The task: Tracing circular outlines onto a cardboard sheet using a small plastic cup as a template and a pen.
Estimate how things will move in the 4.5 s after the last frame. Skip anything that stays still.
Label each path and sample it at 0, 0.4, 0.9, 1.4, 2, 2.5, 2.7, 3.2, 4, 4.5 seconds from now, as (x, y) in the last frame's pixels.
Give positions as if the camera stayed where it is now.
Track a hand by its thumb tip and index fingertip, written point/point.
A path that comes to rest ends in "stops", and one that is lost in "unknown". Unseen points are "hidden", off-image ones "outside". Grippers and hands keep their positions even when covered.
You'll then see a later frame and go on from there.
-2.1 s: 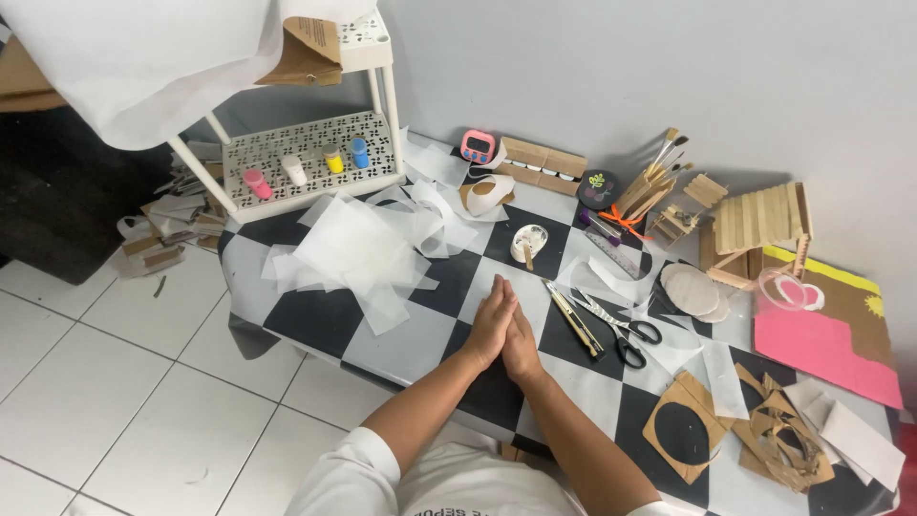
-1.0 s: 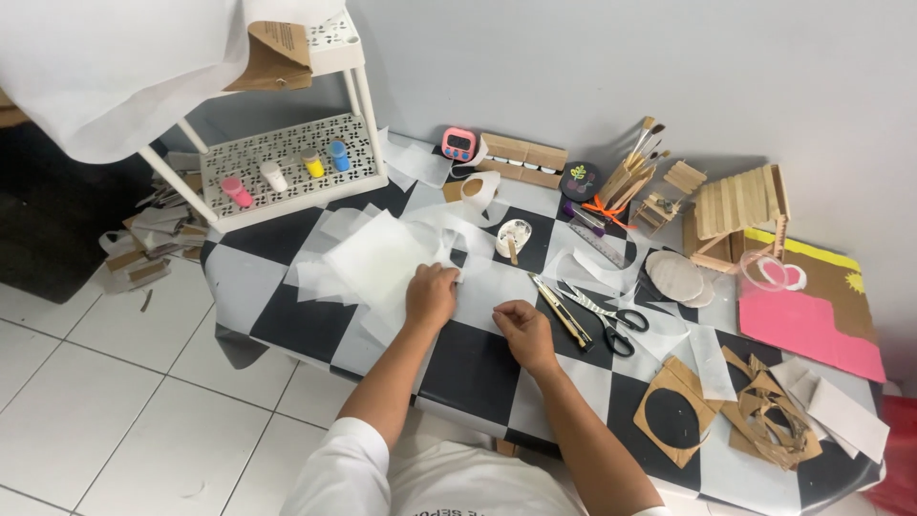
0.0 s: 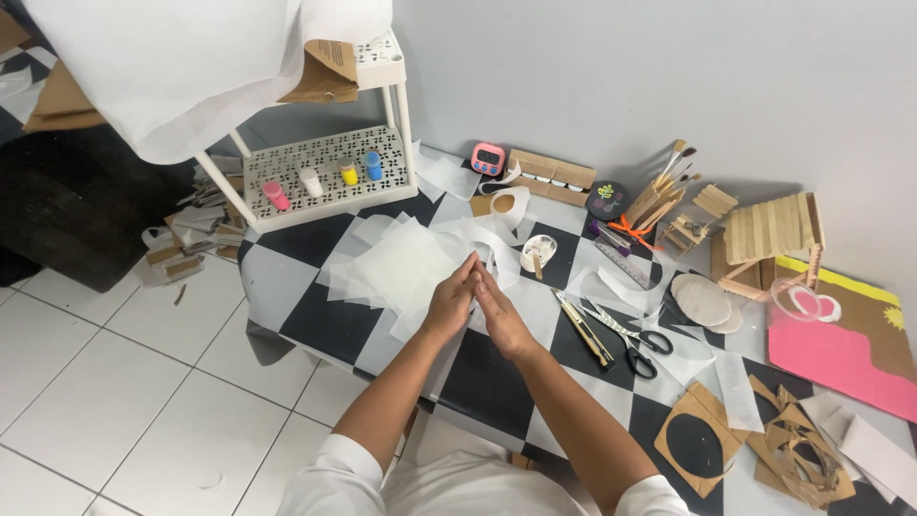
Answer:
large white sheet: (179, 69) (179, 69) (179, 69) (172, 28) (172, 32) (225, 46) (253, 67) (294, 86) (268, 103) (268, 103)
large cardboard sheet with printed flap: (324, 75) (324, 75) (324, 75) (323, 77) (349, 81) (341, 203) (367, 236) (395, 274) (384, 272) (399, 253)
cardboard piece with circular hole: hidden hidden hidden hidden hidden (192, 192) (243, 226) (324, 303) stops
left hand: (477, 271)/(475, 253) (452, 266)/(442, 250) (247, 149)/(246, 156) (187, 140)/(194, 146) (186, 148)/(203, 157) (245, 162)/(263, 157) (252, 140)/(253, 144) (295, 146)/(269, 157) (299, 228)/(230, 246) (390, 307)/(375, 267)
right hand: (480, 273)/(476, 257) (443, 255)/(439, 246) (364, 135)/(369, 127) (337, 77)/(347, 80) (348, 91)/(354, 79) (428, 197)/(424, 186) (457, 246)/(456, 239) (484, 306)/(496, 294) (441, 325)/(453, 282) (435, 350)/(435, 313)

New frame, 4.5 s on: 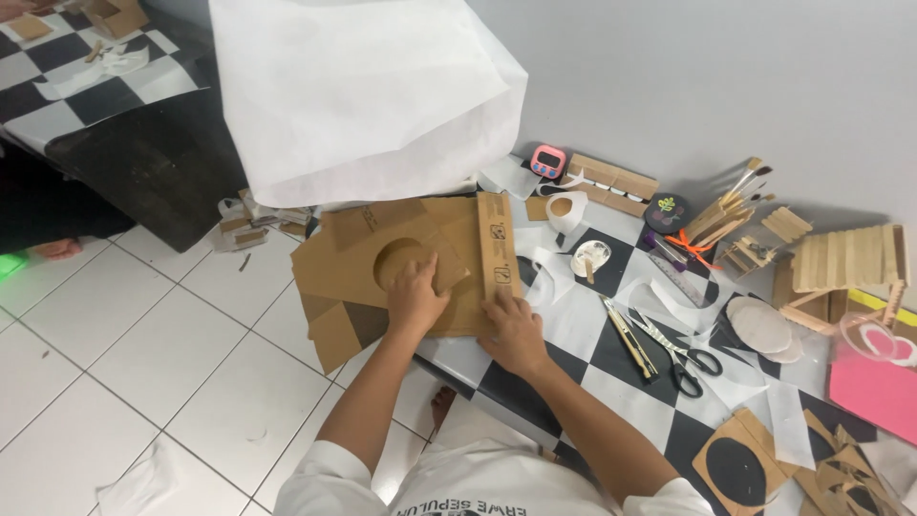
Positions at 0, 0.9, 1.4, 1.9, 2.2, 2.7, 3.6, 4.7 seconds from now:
large cardboard sheet with printed flap: (456, 244) (398, 256) stops
cardboard piece with circular hole: (380, 280) (475, 284) (523, 270) (558, 290) (559, 299) (614, 308) (625, 317) (625, 317)
white glue cup with stick: (590, 258) (596, 256) (628, 205) stops
clear plastic cup: (867, 337) (867, 337) (867, 337) (867, 337) (867, 337) (867, 337) (590, 290) (602, 283)
cream utility knife: (630, 341) (630, 341) (630, 341) (671, 321) (700, 307) (754, 327) stops
curved white paper offcut: (673, 304) (673, 304) (673, 304) (673, 304) (673, 304) (767, 347) (828, 280) (828, 280)
left hand: (444, 293)/(434, 254) (550, 343)/(546, 305) (582, 361)/(591, 317) (609, 374)/(625, 337) (610, 385)/(623, 347) (667, 413)/(664, 364) (606, 318)/(587, 261) (597, 308)/(588, 262)
right hand: (482, 340)/(484, 305) (575, 272)/(616, 247) (628, 246)/(663, 224) (637, 330)/(640, 326) (670, 331)/(677, 336) (765, 337)/(768, 348) (623, 290)/(619, 294) (586, 296)/(613, 263)

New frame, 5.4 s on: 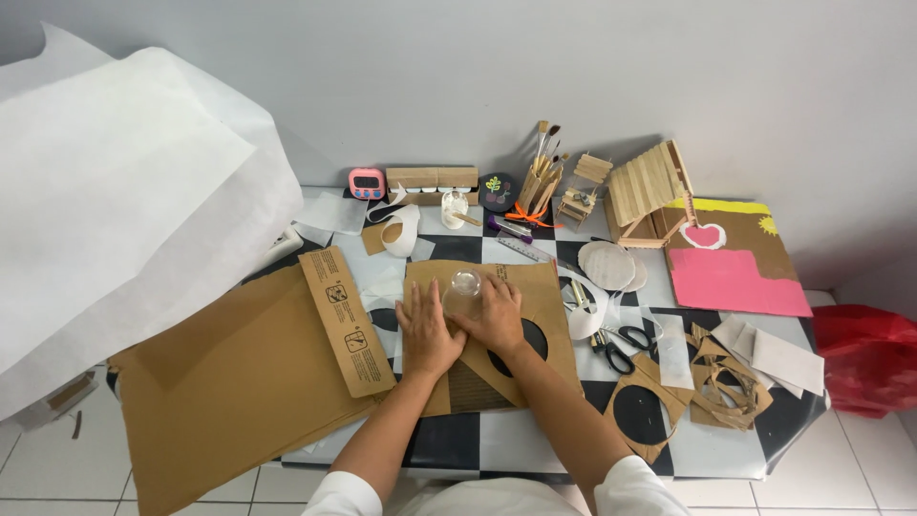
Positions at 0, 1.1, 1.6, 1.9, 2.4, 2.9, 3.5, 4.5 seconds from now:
cardboard piece with circular hole: (484, 344) (484, 344) (484, 344) (484, 344) (484, 344) (484, 344) (484, 344) (457, 342)
clear plastic cup: (463, 292) (464, 297) (464, 297) (464, 297) (467, 297) (476, 298) (508, 289) (491, 290)
cream utility knife: (582, 301) (582, 301) (582, 301) (582, 301) (582, 301) (594, 336) (592, 304) (539, 294)
short black pen: hidden hidden (516, 280) (525, 286) (526, 292) (539, 282) stops
left hand: (461, 329)/(435, 280) (469, 324)/(438, 282) (471, 326)/(438, 281) (470, 324)/(439, 282) (476, 324)/(443, 275) (490, 293)/(496, 278) (521, 288)/(520, 264) (506, 294)/(506, 262)
right hand: (451, 318)/(476, 282) (592, 254)/(590, 247) (536, 260)/(540, 254) (525, 278)/(525, 268) (509, 283)/(506, 281) (582, 292)/(585, 289) (588, 316)/(589, 303) (546, 304)/(542, 295)

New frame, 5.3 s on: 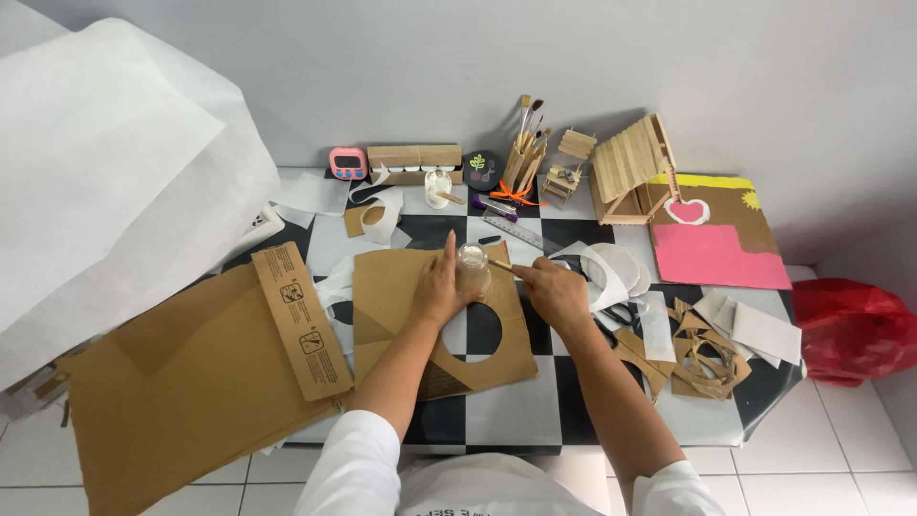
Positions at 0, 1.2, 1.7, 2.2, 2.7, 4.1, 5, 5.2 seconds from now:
cream utility knife: (503, 265) (504, 277) (511, 271) (508, 254) (509, 246) (498, 239) (526, 230) (527, 232)
right hand: (528, 281)/(515, 271) (524, 302)/(517, 297) (536, 290)/(523, 277) (525, 260)/(514, 249) (527, 252)/(518, 241) (509, 252)/(505, 233) (529, 239)/(519, 250) (528, 243)/(521, 247)

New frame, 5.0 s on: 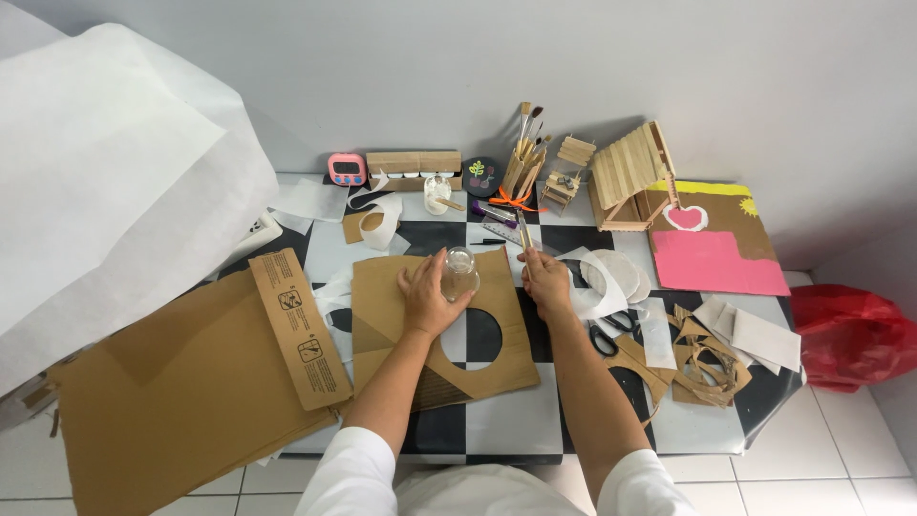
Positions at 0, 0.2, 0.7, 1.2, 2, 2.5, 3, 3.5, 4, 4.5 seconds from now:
cream utility knife: (526, 239) (526, 241) (533, 255) (528, 254) (516, 246) (514, 247) (509, 256) (492, 261) (504, 262) (526, 236)
left hand: (470, 293)/(443, 248) (471, 294)/(446, 250) (469, 293)/(447, 252) (470, 293)/(447, 253) (469, 295)/(448, 255) (469, 294)/(446, 255) (466, 301)/(427, 249) (479, 311)/(452, 249) (469, 309)/(436, 254) (472, 301)/(440, 246)
right hand: (529, 248)/(518, 259) (528, 252)/(520, 255) (529, 273)/(527, 257) (526, 275)/(525, 255) (522, 248)/(519, 271) (520, 258)/(516, 268) (519, 268)/(514, 266) (502, 273)/(501, 283) (514, 284)/(505, 282) (533, 253)/(520, 258)

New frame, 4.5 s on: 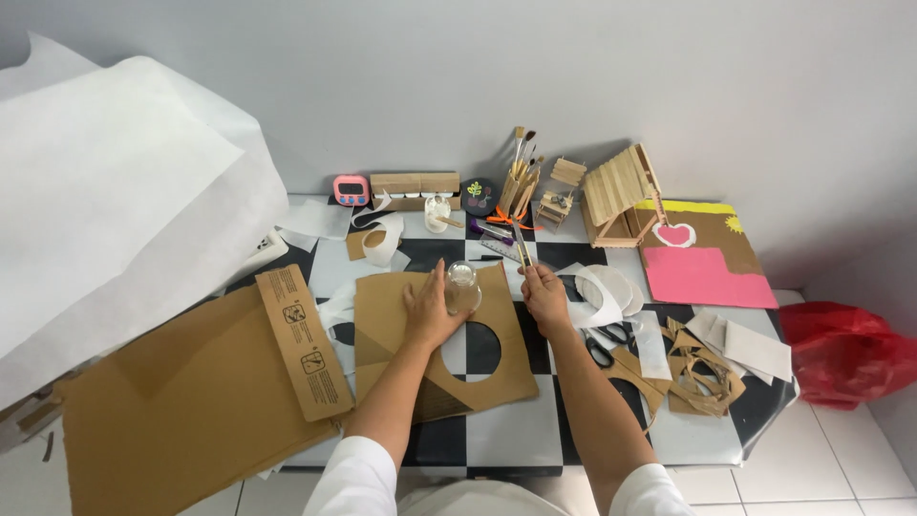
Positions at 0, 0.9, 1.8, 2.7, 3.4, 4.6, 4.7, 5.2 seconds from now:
cream utility knife: (523, 249) (515, 254) (529, 258) (532, 269) (522, 253) (501, 290) stops
black-handled scissors: (600, 337) (600, 337) (600, 337) (600, 337) (600, 337) (600, 337) (565, 309) (579, 331)
curved white paper offcut: (598, 301) (598, 301) (598, 301) (598, 301) (598, 301) (601, 289) (602, 284) (585, 281)
left hand: (471, 312)/(441, 259) (474, 313)/(447, 266) (473, 314)/(449, 268) (466, 307)/(430, 261) (467, 308)/(467, 291) (498, 308)/(504, 322) stops
right hand: (529, 266)/(518, 271) (523, 264)/(518, 290) (533, 273)/(520, 284) (524, 294)/(520, 276) (529, 267)/(519, 286) (570, 333)/(574, 317) (578, 327)/(586, 309) (579, 303)/(579, 288)

